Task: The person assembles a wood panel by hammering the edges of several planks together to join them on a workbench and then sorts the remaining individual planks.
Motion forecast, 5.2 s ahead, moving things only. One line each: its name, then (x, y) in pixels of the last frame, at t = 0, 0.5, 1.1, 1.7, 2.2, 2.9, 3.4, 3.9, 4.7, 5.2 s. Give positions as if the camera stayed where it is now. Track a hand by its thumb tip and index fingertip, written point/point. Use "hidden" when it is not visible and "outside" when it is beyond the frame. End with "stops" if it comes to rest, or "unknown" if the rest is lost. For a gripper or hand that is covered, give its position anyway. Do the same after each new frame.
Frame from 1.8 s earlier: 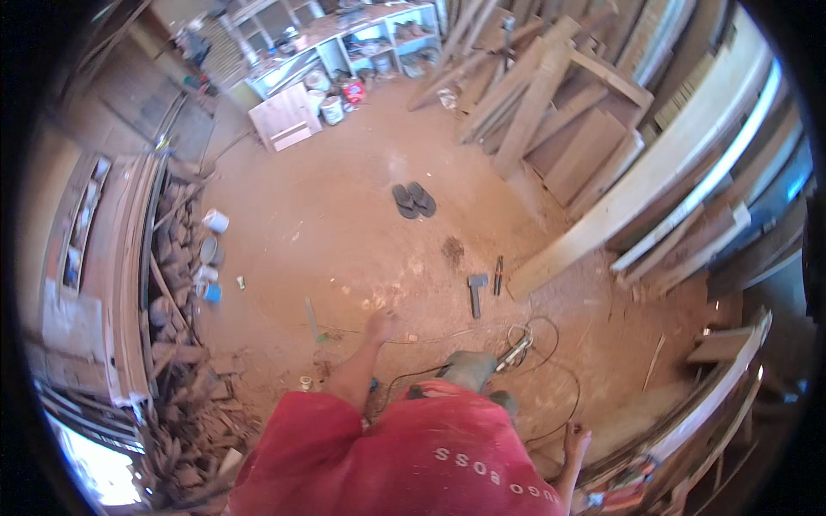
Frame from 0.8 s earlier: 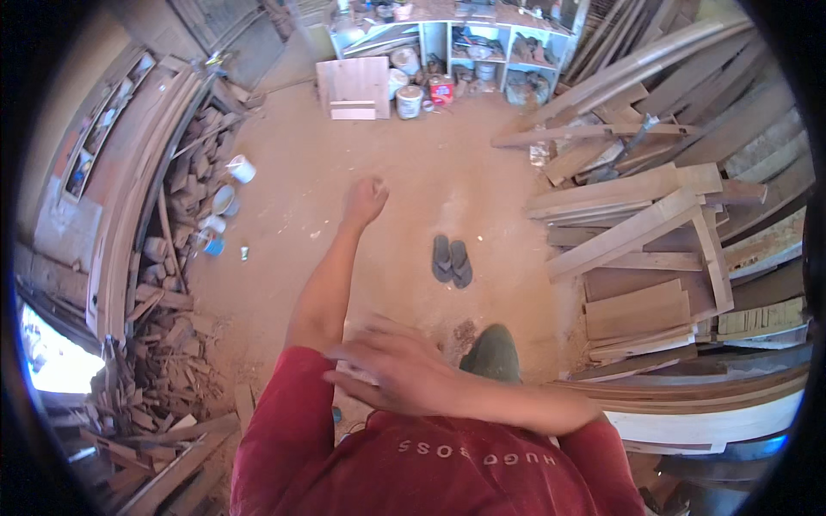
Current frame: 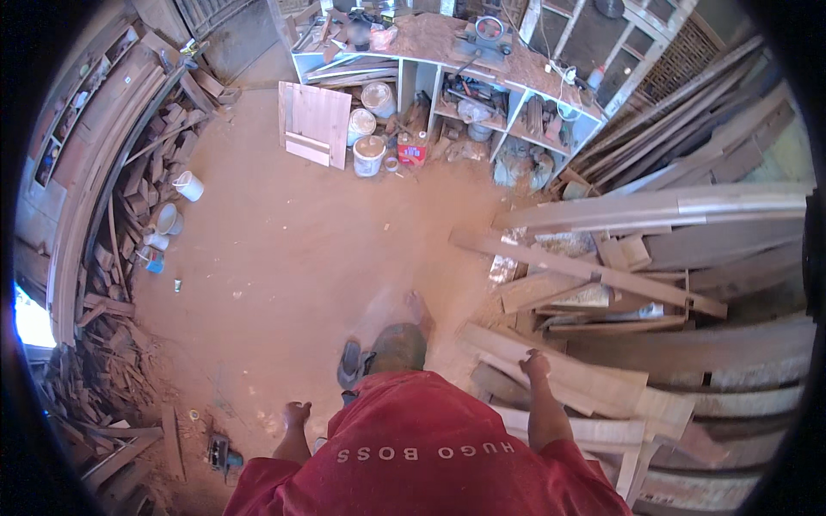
claw hammer with orange and black handle: hidden hidden hidden hidden (474, 99) (339, 332) (234, 485) (204, 491) outside outside
left hand: (310, 404)/(297, 405) (374, 209)/(364, 208) (459, 306)/(454, 316) (446, 244)/(444, 254) (443, 208)/(442, 221) (352, 305)/(355, 306) (257, 480)/(256, 491) outside unknown
right hand: (523, 358)/(534, 356) (484, 185)/(485, 182) (472, 108)/(476, 104) (490, 108)/(493, 103) (485, 126)/(485, 125) (325, 339)/(318, 349) (258, 481)/(264, 482) (212, 493)/(210, 491) outside outside

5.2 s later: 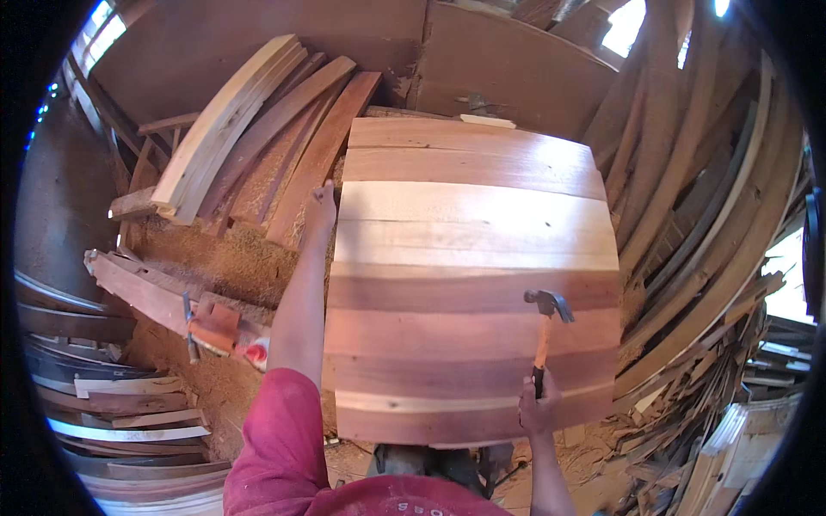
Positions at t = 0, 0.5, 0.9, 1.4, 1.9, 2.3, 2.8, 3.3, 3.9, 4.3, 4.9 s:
claw hammer with orange and black handle: (542, 342) (472, 103) (396, 135) (399, 121) (533, 160) (585, 186) (517, 150) (500, 137) (507, 123) (496, 140) (596, 175)
left hand: (328, 181)/(324, 196) (351, 137)/(334, 147) (349, 137)/(335, 152) (348, 140)/(339, 155) (336, 142)/(336, 153) (339, 141)/(339, 153) (343, 140)/(343, 153) (342, 141)/(339, 154) (340, 139)/(340, 150) (341, 138)/(341, 150) (332, 140)/(339, 151)
right hand: (530, 376)/(531, 368) (461, 151)/(464, 145) (408, 159)/(416, 157) (401, 155)/(411, 157) (532, 185)/(529, 193) (584, 201)/(585, 210) (520, 166)/(527, 173) (505, 151)/(511, 160) (502, 145)/(509, 154) (503, 153)/(509, 162) (583, 192)/(585, 200)

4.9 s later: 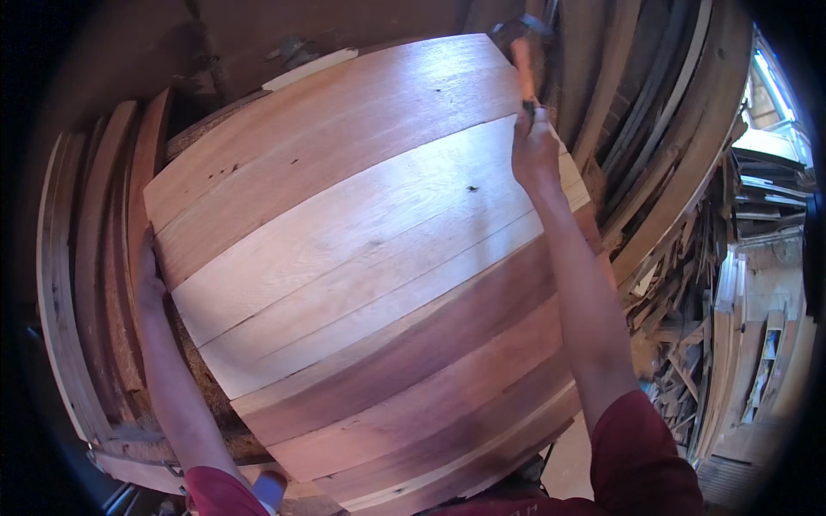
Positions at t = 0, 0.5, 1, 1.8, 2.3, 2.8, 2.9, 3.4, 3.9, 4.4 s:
claw hammer with orange and black handle: (525, 77) (512, 98) (533, 89) (285, 136) (248, 163) (337, 304) (309, 303) (285, 305) (278, 312) (275, 324)
left hand: (148, 226)/(168, 224) (148, 227)/(166, 228) (152, 225)/(169, 226) (155, 222)/(169, 235) (153, 218)/(168, 229) (178, 292)/(189, 300) (187, 311)/(197, 321) (195, 317)/(197, 330) (194, 319)/(197, 332) (192, 322)/(191, 337)
right hand: (514, 113)/(518, 121) (522, 121)/(530, 131) (539, 111)/(547, 118) (315, 175)/(330, 174) (279, 191)/(297, 185) (382, 336)/(385, 321) (354, 339)/(357, 322) (326, 335)/(339, 325) (319, 337)/(338, 328) (319, 346)/(336, 336)

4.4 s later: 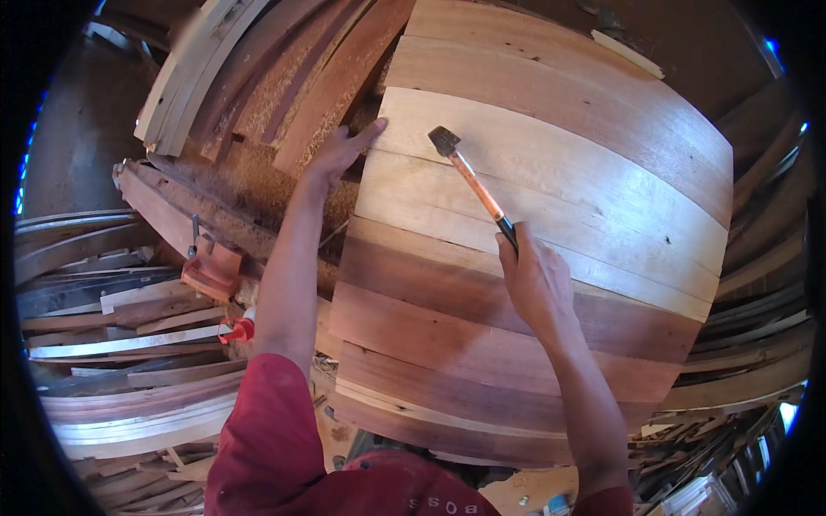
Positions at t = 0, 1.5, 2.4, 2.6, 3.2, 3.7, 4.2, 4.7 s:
claw hammer with orange and black handle: (479, 191) (660, 312) (510, 455) (521, 450) (508, 455) stops
metal clamp crank handle: hidden hidden (494, 474) (494, 474) (492, 457) (464, 496) (495, 466) (466, 492)
left hand: (382, 124)/(351, 136) (364, 118)/(368, 130) (344, 148)/(337, 143) (442, 335)/(440, 304) (445, 429)/(480, 428) (451, 433)/(485, 436) (448, 438)/(487, 438) (424, 419)/(429, 392)
right hand: (502, 240)/(519, 245) (643, 342)/(646, 347) (478, 477)/(497, 476) (487, 470)/(505, 468) (532, 454)/(522, 450) (428, 510)/(423, 505) (510, 472)/(510, 461) (446, 496)/(451, 490)

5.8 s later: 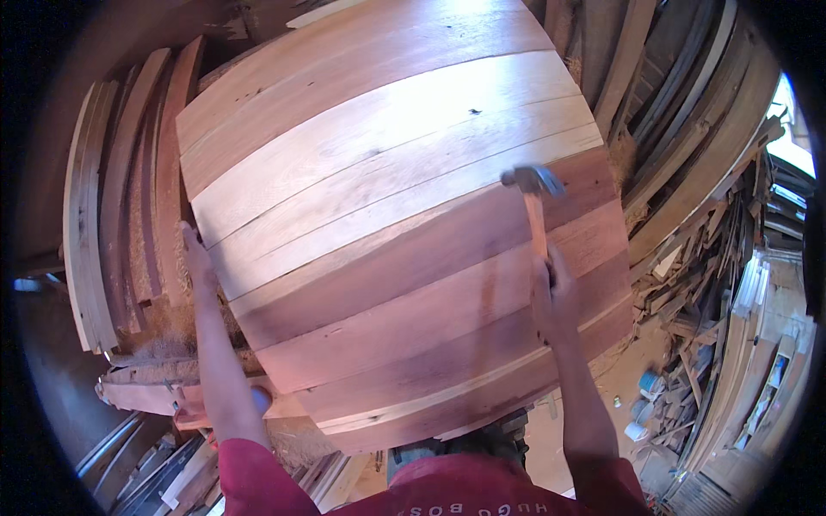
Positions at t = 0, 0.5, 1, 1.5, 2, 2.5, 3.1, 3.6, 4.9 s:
claw hammer with orange and black handle: (537, 232) (546, 159) (525, 166) (514, 170) (467, 187) (433, 199) (430, 195) (422, 196) (478, 276)
left hand: (187, 224)/(205, 222) (186, 225)/(183, 230) (189, 230)/(187, 227) (198, 235)/(189, 226) (197, 229)/(206, 234) (200, 222)/(207, 233) (197, 225)/(212, 233) (216, 243)/(219, 239) (203, 239)/(202, 237)
right hand: (540, 260)/(538, 250) (545, 188)/(547, 179) (532, 194)/(538, 182) (521, 197)/(523, 182) (481, 214)/(480, 197) (446, 229)/(450, 207) (448, 227)/(452, 203) (444, 227)/(450, 205) (491, 298)/(493, 273)

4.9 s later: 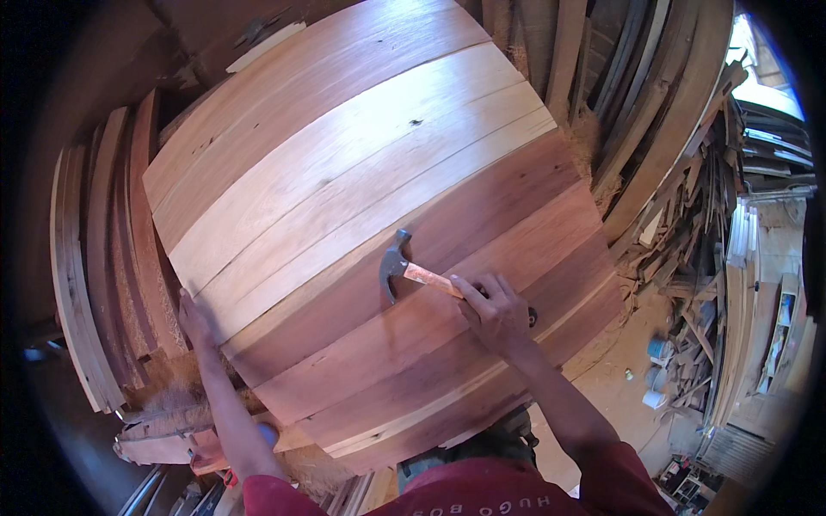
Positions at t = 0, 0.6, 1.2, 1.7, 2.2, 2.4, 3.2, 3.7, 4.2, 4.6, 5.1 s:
left hand: (185, 290)/(185, 287) (165, 276)/(168, 278) (171, 271)/(170, 272) (171, 273)/(171, 272) (172, 274)/(171, 275) (171, 276)/(170, 275) (177, 265)/(188, 270) (176, 270)/(181, 269) (177, 275)/(186, 269) (173, 268)/(176, 266) (177, 249)/(184, 246)
right hand: (464, 303)/(460, 278) (521, 60)/(531, 75) (505, 65)/(516, 74) (506, 65)/(514, 69) (505, 64)/(515, 68) (505, 65)/(515, 66) (516, 64)/(523, 71) (514, 62)/(526, 70) (547, 86)/(552, 84) (615, 360)/(604, 357) (534, 431)/(508, 424)

